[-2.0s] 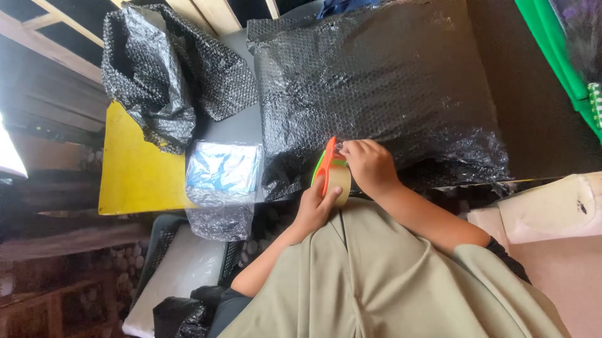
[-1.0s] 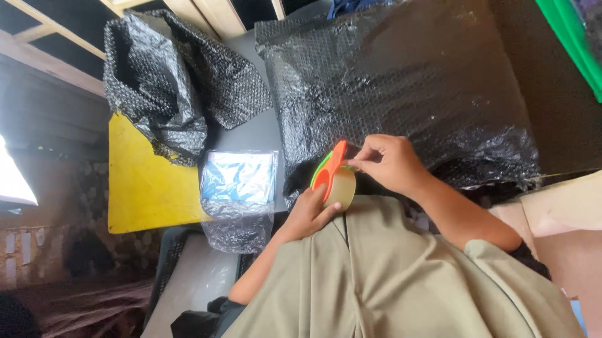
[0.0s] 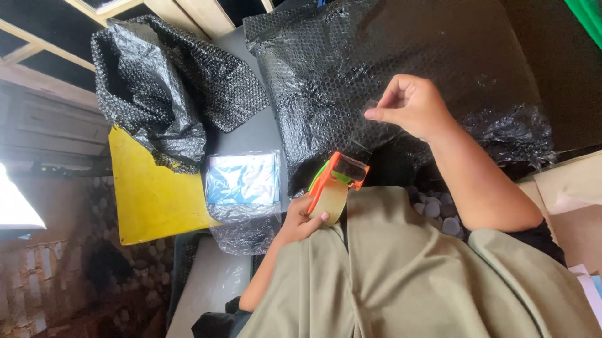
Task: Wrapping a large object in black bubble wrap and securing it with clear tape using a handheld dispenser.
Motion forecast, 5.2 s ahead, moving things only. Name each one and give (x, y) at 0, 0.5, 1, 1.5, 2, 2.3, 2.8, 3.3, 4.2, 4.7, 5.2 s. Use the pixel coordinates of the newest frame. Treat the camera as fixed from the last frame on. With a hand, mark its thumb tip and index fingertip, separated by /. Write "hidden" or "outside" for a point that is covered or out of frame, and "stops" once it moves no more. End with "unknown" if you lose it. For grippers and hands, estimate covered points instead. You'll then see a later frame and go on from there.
orange and green tape dispenser: (334, 188) (334, 185) (336, 182) (333, 184) (224, 170) (230, 176) (227, 187) stops
clear tape strip: (365, 131) (362, 128) (365, 127) (356, 149) (348, 116) (336, 64) (335, 69) (325, 66) (295, 85) (308, 101) (310, 94)
left hand: (329, 213)/(321, 218) (328, 210)/(323, 217) (329, 207)/(330, 205) (336, 213)/(325, 210) (250, 177)/(238, 188) (257, 178)/(235, 180) (311, 135)/(309, 115) (301, 126)/(287, 111) (312, 115)/(313, 114) stops
right hand: (369, 113)/(382, 105) (363, 114)/(377, 106) (365, 113)/(380, 106) (353, 145)/(363, 144) (369, 136)/(376, 130) (358, 114)/(355, 88) (338, 113)/(344, 69) (328, 111)/(331, 71) (312, 118)/(310, 109) (322, 111)/(325, 106) (322, 113)/(327, 110)

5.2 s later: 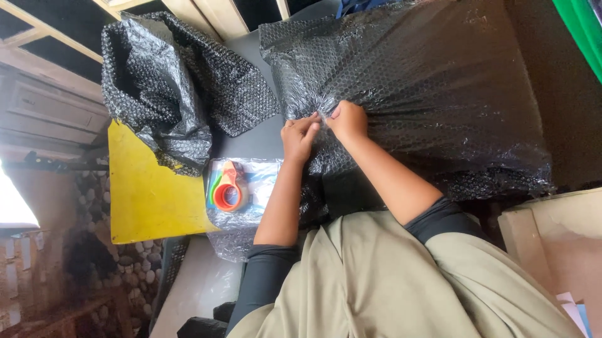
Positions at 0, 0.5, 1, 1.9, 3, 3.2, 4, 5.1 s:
orange and green tape dispenser: (228, 190) (228, 190) (228, 190) (228, 190) (228, 190) (228, 190) (228, 190) (287, 182)
large black bubble-wrapped package: (404, 103) (405, 104) (407, 105) (405, 102) (410, 97) (412, 101) (412, 79) (411, 100)
clear tape strip: (325, 109) (326, 109) (321, 110) (316, 94) stops
left hand: (319, 124)/(321, 119) (315, 129)/(318, 118) (309, 124)/(307, 124) (307, 127)/(291, 103) (323, 195)/(284, 160) (324, 191)/(290, 164) (308, 173)/(289, 162) (299, 203)/(265, 181)
right hand: (329, 122)/(335, 119) (326, 123)/(340, 116) (325, 123)/(339, 119) (309, 172)/(322, 126) (525, 110)/(578, 84) (539, 128)/(549, 122) (421, 154)/(423, 154) (389, 184)/(389, 181)

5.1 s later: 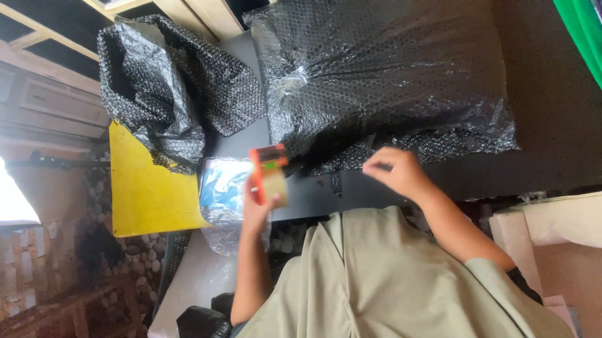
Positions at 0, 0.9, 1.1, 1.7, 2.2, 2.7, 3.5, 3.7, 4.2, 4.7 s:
orange and green tape dispenser: (269, 175) (409, 180) (405, 172) (398, 180) (409, 187) (417, 194) (430, 204) (450, 208) (469, 201) (525, 207)
clear tape strip: hidden hidden hidden hidden hidden (447, 151) (447, 203) (447, 211) (503, 214) (518, 213)
left hand: (283, 195)/(252, 176) (413, 202)/(376, 155) (410, 194)/(394, 185) (398, 191)/(390, 204) (406, 226)/(394, 219) (414, 235)/(402, 224) (418, 244)/(412, 227) (435, 249)/(428, 230) (446, 238)/(439, 227) (512, 249)/(496, 238)
right hand: (367, 172)/(367, 169) (432, 162)/(439, 164) (431, 153)/(435, 157) (414, 163)/(425, 162) (436, 176)/(443, 177) (476, 140)/(488, 143) (433, 184)/(436, 187) (464, 210)/(468, 205) (514, 205)/(517, 202) (534, 181)/(541, 171)

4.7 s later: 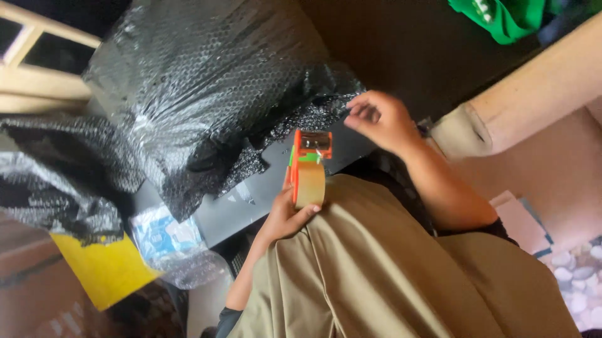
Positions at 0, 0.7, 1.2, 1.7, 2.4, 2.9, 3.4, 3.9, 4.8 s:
orange and green tape dispenser: (309, 169) (285, 195) (244, 215) (232, 222) (261, 216) (304, 202) (316, 186) (301, 171) (298, 181)
clear tape strip: hidden hidden hidden (262, 173) (310, 182) (351, 160) (375, 149) (396, 139) hidden
left hand: (323, 205)/(313, 199) (304, 221)/(296, 205) (253, 242)/(244, 237) (230, 251)/(223, 244) (262, 246)/(247, 240) (301, 242)/(285, 222) (326, 225)/(301, 216) (300, 199)/(287, 202) (309, 210)/(300, 209)
right hand: (348, 122)/(353, 108) (291, 172)/(294, 171) (252, 196)/(255, 194) (261, 167)/(266, 166) (303, 178)/(306, 180) (357, 148)/(368, 149) (357, 161)/(358, 159) (393, 134)/(393, 130) (319, 147)/(316, 132)

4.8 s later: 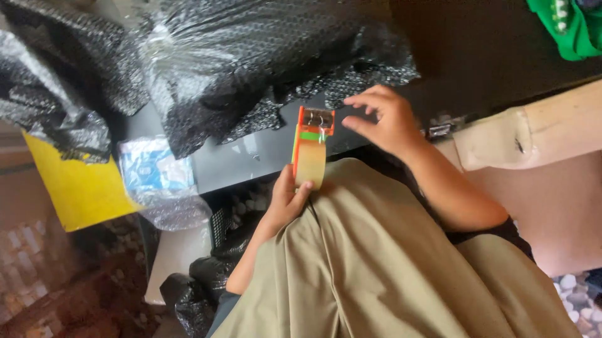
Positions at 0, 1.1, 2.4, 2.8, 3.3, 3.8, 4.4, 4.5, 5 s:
orange and green tape dispenser: (311, 148) (210, 155) (235, 163) (238, 166) (253, 169) (279, 168) (305, 163) (306, 162) (259, 166)
clear tape strip: hidden hidden (308, 109) (302, 124) (337, 140) (366, 154) (369, 144) (369, 143) (371, 135)
left hand: (314, 180)/(305, 177) (225, 185)/(208, 186) (228, 199)/(219, 190) (235, 199)/(226, 188) (247, 206)/(231, 193) (267, 196)/(258, 188) (308, 196)/(296, 188) (311, 196)/(299, 187) (277, 196)/(255, 196)
right hand: (344, 120)/(346, 103) (239, 126)/(237, 126) (281, 100)/(291, 103) (275, 110)/(288, 113) (301, 149)/(304, 145) (358, 148)/(359, 142) (354, 123)/(358, 108) (329, 140)/(334, 117) (275, 149)/(279, 148)

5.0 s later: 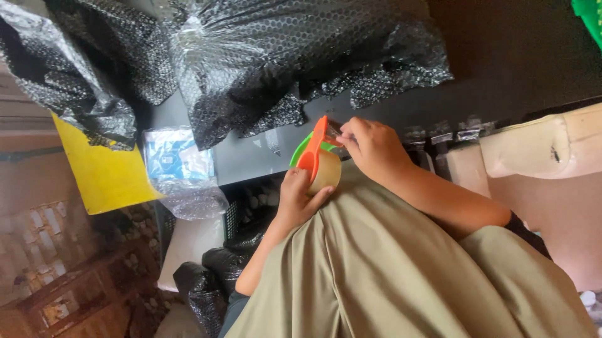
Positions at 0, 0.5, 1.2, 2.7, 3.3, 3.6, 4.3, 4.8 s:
orange and green tape dispenser: (319, 157) (276, 158) (262, 167) (271, 140) (228, 141) (220, 148) (243, 157) (274, 150)
clear tape strip: hidden (282, 149) (296, 149) hidden (341, 131) (341, 131) (341, 131) hidden
clear tape strip: hidden hidden hidden hidden hidden (230, 136) (288, 141) (316, 131)
left hand: (337, 189)/(313, 187) (279, 192)/(261, 184) (257, 192)/(242, 187) (278, 174)/(261, 169) (230, 172)/(213, 170) (219, 173)/(205, 169) (236, 181)/(225, 177) (271, 179)/(254, 174)
right hand: (341, 140)/(346, 138) (296, 146)/(305, 146) (297, 139)/(304, 144) (291, 121)/(294, 112) (239, 135)/(254, 131) (239, 127)/(250, 128) (285, 130)/(291, 135) (313, 124)/(321, 128)

